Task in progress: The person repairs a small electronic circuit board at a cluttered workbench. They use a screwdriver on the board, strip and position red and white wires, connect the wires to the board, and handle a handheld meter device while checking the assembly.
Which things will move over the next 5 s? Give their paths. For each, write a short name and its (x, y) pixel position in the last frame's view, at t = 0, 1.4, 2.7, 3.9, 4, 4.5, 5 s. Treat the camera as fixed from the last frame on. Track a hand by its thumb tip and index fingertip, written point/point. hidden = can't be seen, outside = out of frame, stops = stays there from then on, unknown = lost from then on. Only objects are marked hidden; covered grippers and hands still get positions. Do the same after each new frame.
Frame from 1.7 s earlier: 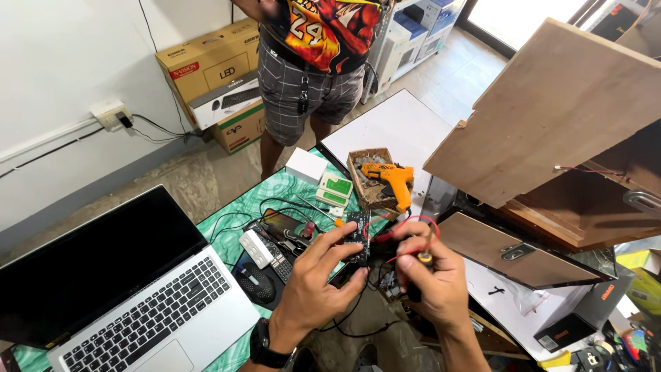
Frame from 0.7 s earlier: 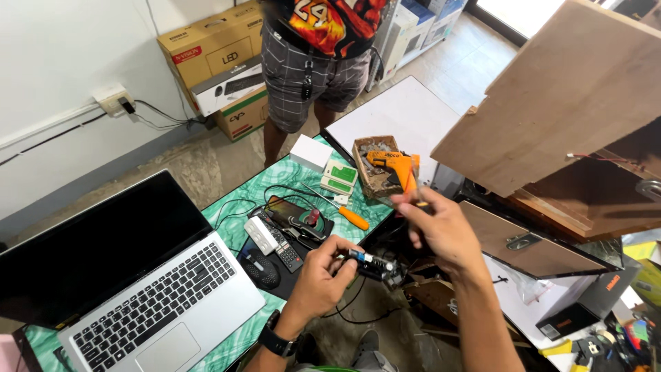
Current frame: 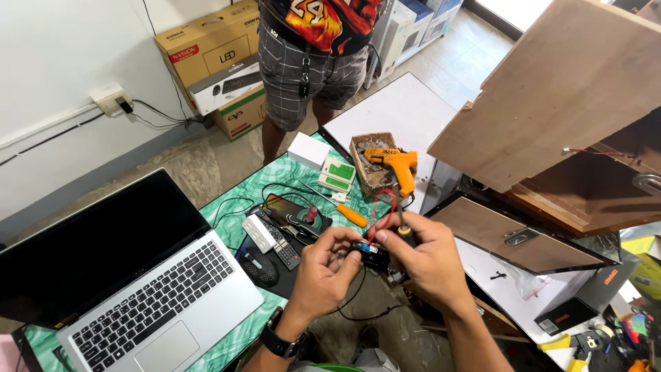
small black circuit board: (373, 256) (389, 266) (390, 266) (368, 234) (367, 232) (374, 233) (378, 235)
black and orange screwdriver: (406, 235) (426, 246) (403, 223) (421, 214) (420, 225) (418, 198) (407, 205)
red and black wire pair: (382, 207) (400, 224) (381, 217) (350, 193) (349, 190) (355, 192) (360, 190)
left hand: (358, 254)/(360, 239) (388, 270)/(389, 254) (375, 259)/(380, 249) (360, 229)/(359, 211) (359, 227)/(358, 213) (364, 228)/(365, 213) (369, 227)/(372, 213)
right hand: (383, 235)/(380, 232) (403, 252)/(403, 250) (384, 229)/(385, 234) (419, 232)/(406, 196) (415, 237)/(407, 191) (413, 210)/(417, 181) (398, 215)/(400, 186)

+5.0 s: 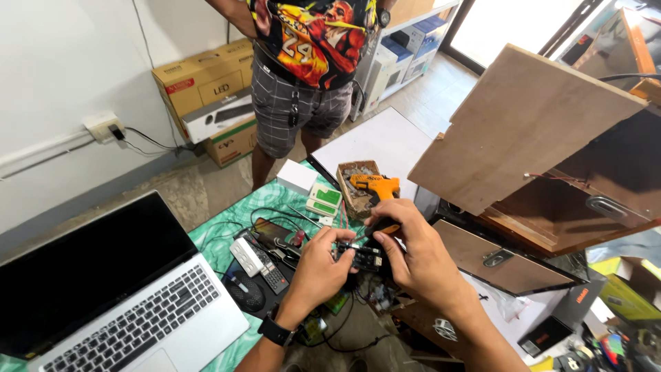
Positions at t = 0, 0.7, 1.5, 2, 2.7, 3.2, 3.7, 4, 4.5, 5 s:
small black circuit board: (362, 257) (375, 258) (384, 264) (378, 263) (374, 268) (363, 266) (364, 268) (366, 271) (357, 271) (337, 273)
black and orange screwdriver: (385, 227) (401, 226) (392, 227) (394, 232) (384, 229) (369, 230) (379, 229) (380, 233) (354, 234) (334, 231)
red and black wire pair: (344, 215) (360, 217) (369, 222) (364, 224) (361, 227) (348, 224) (350, 224) (352, 227) (343, 252) (320, 238)
left hand: (352, 249)/(355, 236) (368, 250)/(370, 238) (374, 256)/(376, 243) (368, 258)/(371, 245) (365, 258)/(367, 244) (355, 259)/(357, 245) (356, 259)/(356, 247) (355, 262)/(351, 250) (345, 263)/(332, 250) (325, 265)/(308, 253)
right hand: (377, 237)/(378, 209) (399, 235)/(400, 209) (400, 241)/(404, 217) (394, 239)/(407, 223) (390, 239)/(395, 224) (379, 242)/(382, 227) (376, 238)/(386, 222) (371, 238)/(384, 220) (366, 241)/(361, 229) (332, 245)/(339, 223)

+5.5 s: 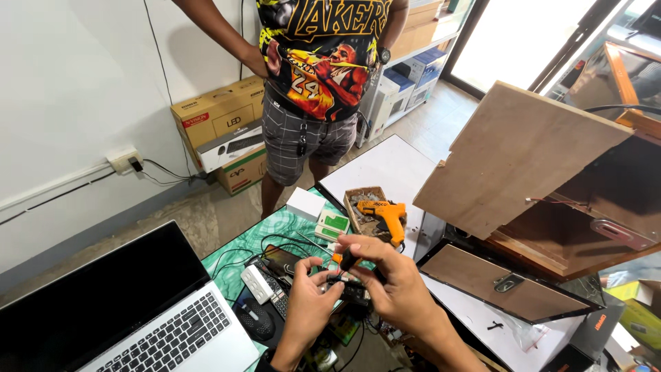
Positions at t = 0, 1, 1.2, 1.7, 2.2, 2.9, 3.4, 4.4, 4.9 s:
small black circuit board: (350, 292) (284, 297) (277, 307) (260, 320) (274, 311) (341, 310) (364, 304) outside hidden
black and orange screwdriver: (347, 258) (349, 258) (318, 287) (284, 293) (279, 295) stops
red and black wire pair: (333, 273) (255, 268) (248, 281) (234, 287) (262, 275) (349, 285) (371, 293) (460, 368) outside
left hand: (342, 283)/(324, 260) (267, 295)/(258, 283) (253, 302)/(256, 291) (237, 309)/(242, 301) (255, 293)/(258, 290) (343, 294)/(339, 290) (365, 306)/(367, 294) (459, 364)/outside outside
right hand: (359, 271)/(354, 248) (345, 255)/(354, 246) (315, 285)/(321, 279) (282, 296)/(283, 286) (289, 294)/(285, 296) (355, 272)/(354, 268) (375, 284)/(372, 274) outside outside

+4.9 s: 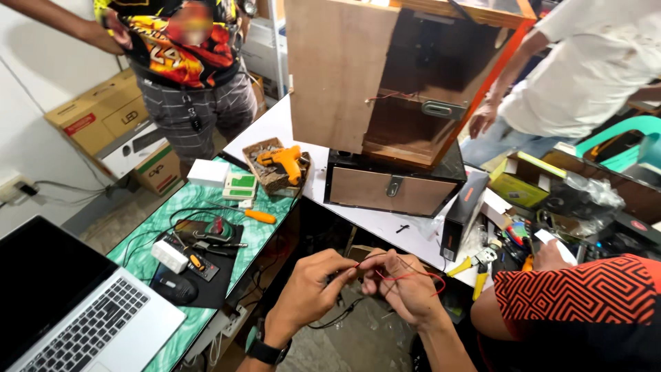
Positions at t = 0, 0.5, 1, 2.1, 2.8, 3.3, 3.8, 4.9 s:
red and black wire pair: (405, 275) (382, 287) (389, 291) (344, 278) (342, 281) (351, 292) (347, 306) (363, 283)
left hand: (350, 273)/(354, 265) (349, 269)/(352, 272) (359, 285)/(358, 283) (348, 294)/(347, 300) (339, 294)/(340, 288) (334, 285)/(336, 283) (339, 289)/(340, 296) (359, 292)/(359, 291)
right hand: (391, 254)/(365, 269) (393, 297)/(349, 262) (429, 275)/(392, 264) (352, 285)/(352, 278) (349, 289)/(348, 284) (355, 294)/(351, 283) (353, 298)/(347, 293) (368, 270)/(367, 273)

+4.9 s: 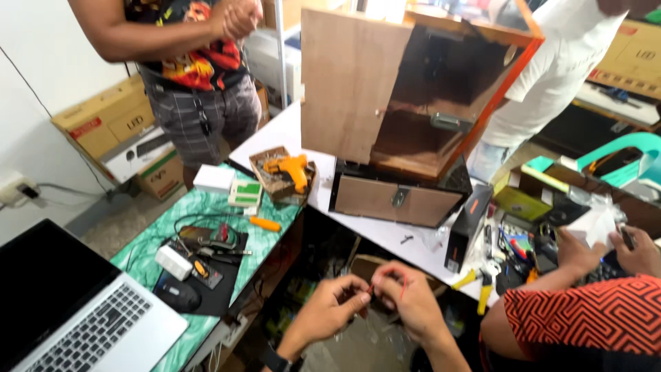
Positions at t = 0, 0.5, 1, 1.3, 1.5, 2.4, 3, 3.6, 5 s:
red and black wire pair: (372, 289) (370, 274) (363, 291) (366, 288) (360, 292) (368, 289) (367, 285) (360, 297) (158, 216)
left hand: (368, 298)/(367, 297) (361, 290)/(363, 290) (358, 311)/(360, 307) (352, 299)/(359, 297) (345, 295)/(352, 296) (357, 300)/(363, 296) (363, 300)/(366, 297) (360, 310)/(360, 306) (152, 229)/(164, 226)
right hand: (376, 277)/(375, 280) (384, 284)/(367, 274) (369, 293)/(369, 285) (375, 293)/(375, 281) (374, 295)/(373, 287) (386, 283)/(379, 280) (379, 277)/(378, 279) (371, 291)/(368, 291) (228, 257)/(222, 238)

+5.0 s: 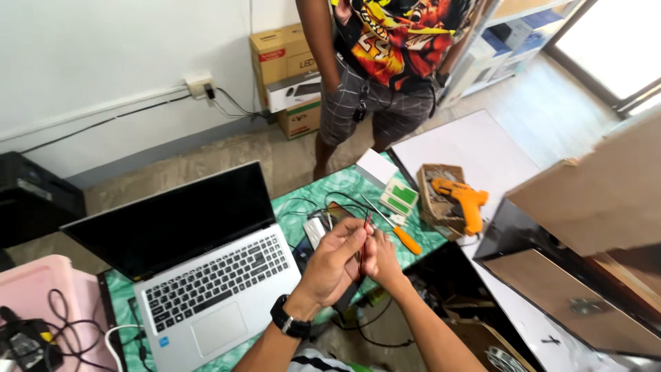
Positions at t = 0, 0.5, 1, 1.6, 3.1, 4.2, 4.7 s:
red and black wire pair: (367, 222) (353, 178) (366, 185) (399, 196) (405, 208) (409, 244) (409, 227)
black-handled wire stripping pliers: hidden (370, 234) (381, 225) (421, 230) (420, 239) (441, 204) (450, 205)
left hand: (358, 233)/(367, 235) (341, 188)/(353, 189) (353, 190)/(364, 192) (388, 203)/(395, 200) (396, 211)/(391, 207) (401, 246)/(401, 245) (409, 234)/(408, 237)
right hand: (364, 252)/(365, 230) (350, 250)/(356, 235) (371, 252)/(373, 249) (422, 270)/(407, 243) (406, 273)/(404, 267) (413, 240)/(417, 243) (421, 229)/(417, 224)

